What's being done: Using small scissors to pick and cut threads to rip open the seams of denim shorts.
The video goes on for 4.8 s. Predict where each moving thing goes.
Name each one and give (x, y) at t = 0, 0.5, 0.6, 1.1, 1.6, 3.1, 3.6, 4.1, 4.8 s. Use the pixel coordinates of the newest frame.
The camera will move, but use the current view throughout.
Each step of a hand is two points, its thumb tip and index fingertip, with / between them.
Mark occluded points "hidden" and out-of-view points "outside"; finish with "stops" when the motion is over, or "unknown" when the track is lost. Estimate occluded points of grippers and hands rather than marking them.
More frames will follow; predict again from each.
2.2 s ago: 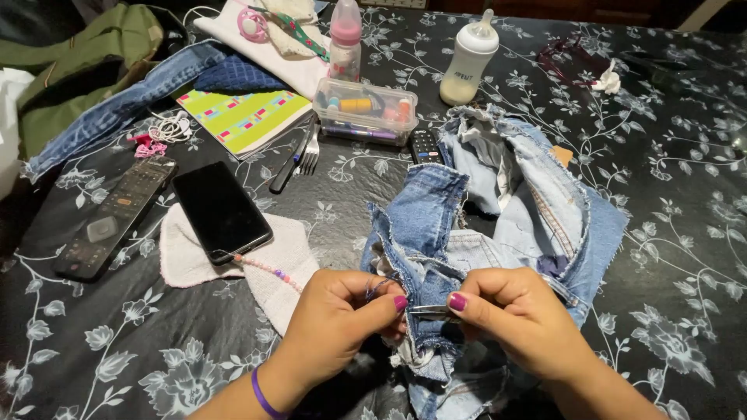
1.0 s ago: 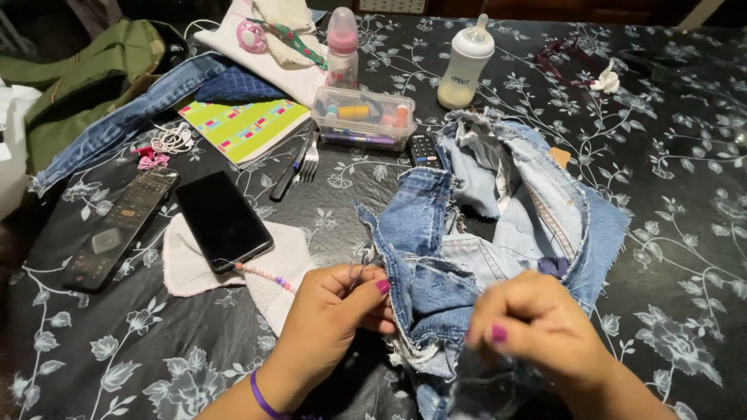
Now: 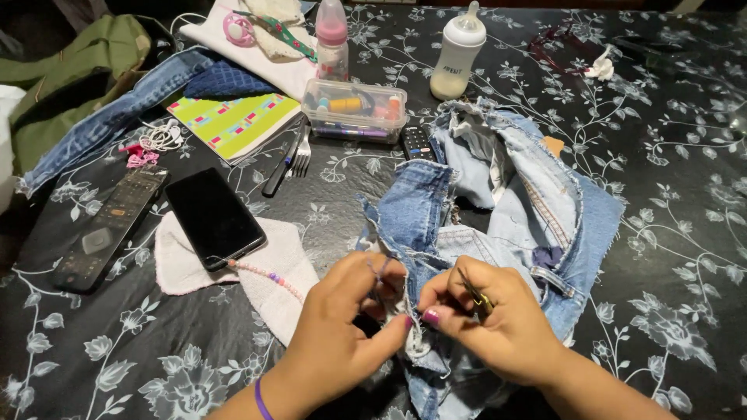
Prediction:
blue denim shorts: (490, 245) (485, 243) (486, 242) (487, 240) (492, 246) (481, 236) (478, 235) (478, 244) (473, 259)
small yellow thread scissors: (477, 296) (480, 263) (483, 260) (483, 256) (454, 312) (443, 353) (474, 332) (484, 364) (579, 388)
left hand: (402, 314)/(405, 281) (389, 300)/(396, 279) (381, 298)/(392, 282) (405, 313)/(403, 324) (392, 305)/(390, 297) (396, 298)/(396, 298) (410, 320)/(405, 301) (397, 317)/(386, 313) (400, 324)/(393, 303)
right hand: (430, 310)/(463, 310) (428, 296)/(470, 287) (430, 294)/(474, 284) (431, 295)/(472, 283) (411, 332)/(440, 318) (456, 346)/(427, 370) (482, 320)/(446, 336) (424, 347)/(474, 363) outside/(553, 399)

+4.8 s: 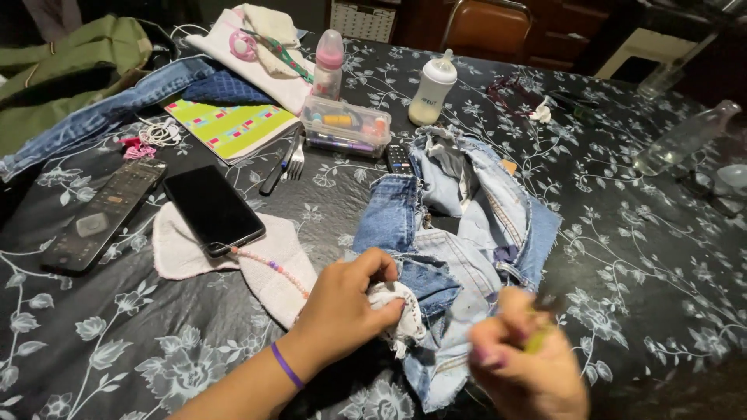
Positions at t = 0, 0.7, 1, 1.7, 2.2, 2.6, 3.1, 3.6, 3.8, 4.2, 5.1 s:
blue denim shorts: (455, 247) (455, 252) (458, 255) (451, 255) (449, 258) (447, 259) (444, 258) (445, 260) (447, 260) (447, 260) (462, 244)
small yellow thread scissors: (539, 329) (685, 256) (494, 248) (422, 267) (392, 276) (389, 279) (384, 272) (387, 282) (389, 282) (414, 260) (473, 287)
left hand: (395, 301)/(391, 282) (404, 294)/(399, 283) (377, 256)/(388, 247) (363, 236)/(365, 228) (367, 243)/(368, 237) (367, 246)/(368, 240) (360, 241)/(361, 234) (357, 241)/(356, 236) (356, 240)/(354, 235) (341, 220)/(339, 214) (382, 275)/(376, 289)
right hand: (489, 358)/(521, 342) (641, 236)/(674, 245) (453, 241)/(456, 245) (398, 285)/(411, 271) (378, 290)/(388, 280) (376, 291)/(389, 283) (377, 278)/(383, 265) (372, 294)/(382, 280) (372, 294)/(384, 284) (401, 271)/(402, 267) (443, 276)/(461, 291)

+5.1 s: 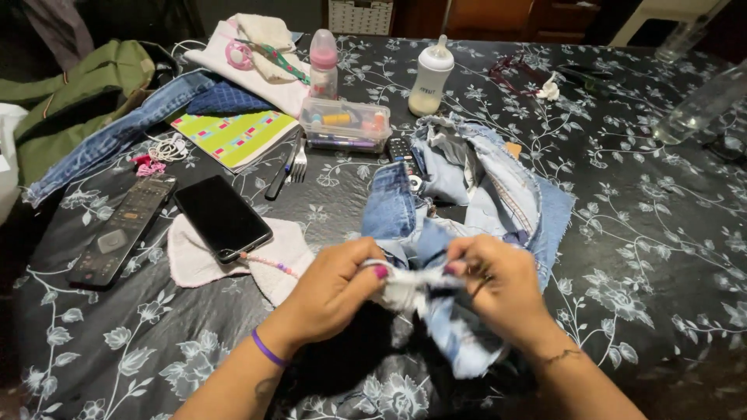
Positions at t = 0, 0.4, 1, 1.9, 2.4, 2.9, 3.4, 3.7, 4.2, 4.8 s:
small yellow thread scissors: (479, 273) (479, 274) (459, 324) (478, 319) (507, 312) (500, 319) (504, 343) (499, 325) (503, 320) (503, 301)
left hand: (383, 268)/(378, 282) (395, 283)/(372, 287) (383, 335)/(385, 331) (419, 328)/(382, 326) (412, 312)/(389, 323) (421, 334)/(420, 319) (428, 316)/(421, 307) (430, 312)/(426, 304) (354, 244)/(358, 249) (327, 253)/(352, 244)
right hand: (447, 265)/(467, 278) (444, 258)/(472, 275) (417, 312)/(457, 319) (427, 300)/(467, 320) (451, 295)/(491, 313) (440, 315)/(488, 327) (449, 310)/(483, 329) (443, 304)/(487, 326) (444, 312)/(495, 322) (450, 296)/(493, 309)

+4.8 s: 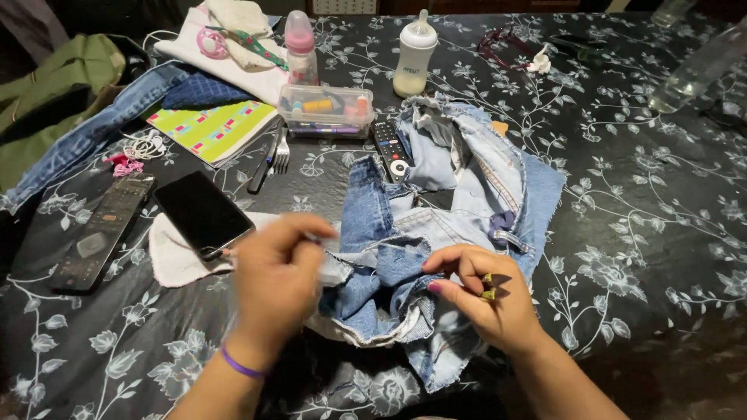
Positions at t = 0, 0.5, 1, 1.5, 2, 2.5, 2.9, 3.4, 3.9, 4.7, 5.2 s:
small yellow thread scissors: (490, 287) (484, 269) (483, 255) (479, 261) (486, 260) (484, 268) (487, 269) (497, 266) (479, 305) (469, 361) (468, 377)
left hand: (306, 247)/(332, 237) (396, 293)/(404, 290) (397, 287)/(398, 280) (395, 285)/(383, 299) (393, 287)/(395, 278) (404, 289)/(398, 293) (393, 283)/(387, 296) (391, 292)/(394, 291) (399, 290)/(397, 297) (399, 294)/(372, 313) (396, 287)/(373, 316)
right hand: (436, 285)/(480, 295) (427, 267)/(467, 282) (425, 261)/(465, 272) (419, 265)/(460, 277) (426, 264)/(466, 276) (423, 269)/(462, 281) (425, 268)/(466, 281) (432, 267)/(476, 277) (425, 285)/(464, 300) (430, 310)/(461, 331) (422, 327)/(454, 345)

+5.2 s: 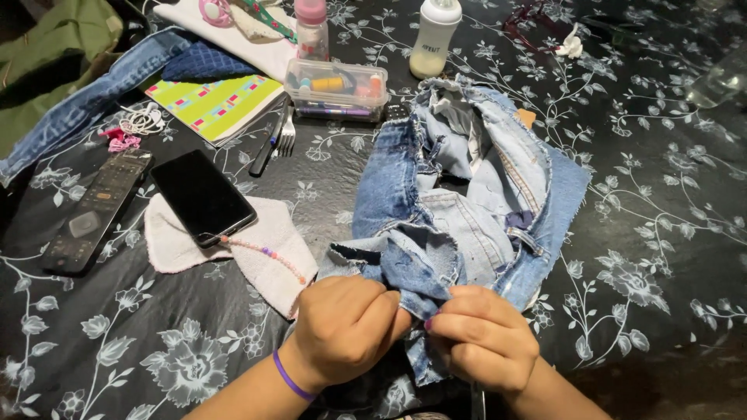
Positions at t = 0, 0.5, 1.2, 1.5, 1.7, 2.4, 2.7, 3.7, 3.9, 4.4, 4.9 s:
small yellow thread scissors: (477, 397) (491, 334) (460, 243) (458, 248) (463, 250) (488, 232) (485, 237) (474, 252) (470, 256) (473, 245) (474, 248)
left hand: (403, 294)/(377, 322) (404, 282)/(396, 283) (404, 284)/(385, 291) (408, 284)/(399, 289) (404, 284)/(401, 291) (398, 273)/(387, 298) (392, 263)/(386, 288) (411, 295)/(383, 317) (401, 308)/(367, 313) (402, 310)/(377, 314) (412, 301)/(409, 285)
right hand: (429, 338)/(462, 358) (445, 284)/(467, 306) (408, 245)/(454, 250) (403, 263)/(456, 255) (418, 278)/(462, 254) (429, 253)/(481, 245) (411, 285)/(475, 287) (418, 274)/(470, 268) (415, 284)/(468, 271) (427, 288)/(475, 265) (427, 289)/(473, 269)

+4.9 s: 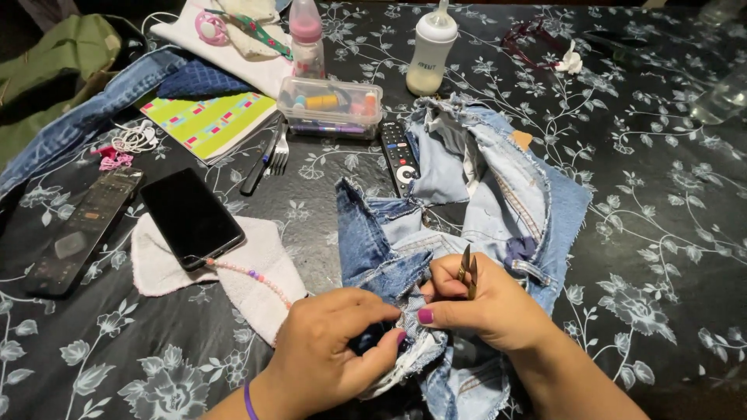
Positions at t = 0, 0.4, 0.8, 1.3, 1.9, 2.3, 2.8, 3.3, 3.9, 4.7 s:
blue denim shorts: (459, 247) (458, 247) (454, 247) (455, 247) (455, 246) (458, 246) (460, 245) (461, 246) (457, 253) (452, 264)
small yellow thread scissors: (468, 274) (464, 280) (464, 279) (468, 277) (466, 280) (467, 281) (470, 269) (462, 277) (440, 300) (455, 313)
left hand: (400, 332)/(398, 315) (400, 326)/(400, 319) (388, 322)/(388, 322) (402, 334)/(391, 319) (395, 328)/(369, 341) (381, 319)/(358, 334) (323, 284)/(327, 307) (362, 296)/(347, 307) (386, 318)/(358, 323) (378, 332)/(355, 336)
right hand: (419, 316)/(467, 296) (414, 320)/(462, 302) (416, 323)/(465, 302) (419, 321)/(470, 297) (418, 322)/(468, 300) (421, 321)/(471, 298) (428, 314)/(472, 290) (420, 317)/(463, 297) (403, 327)/(441, 314) (416, 323)/(428, 325)

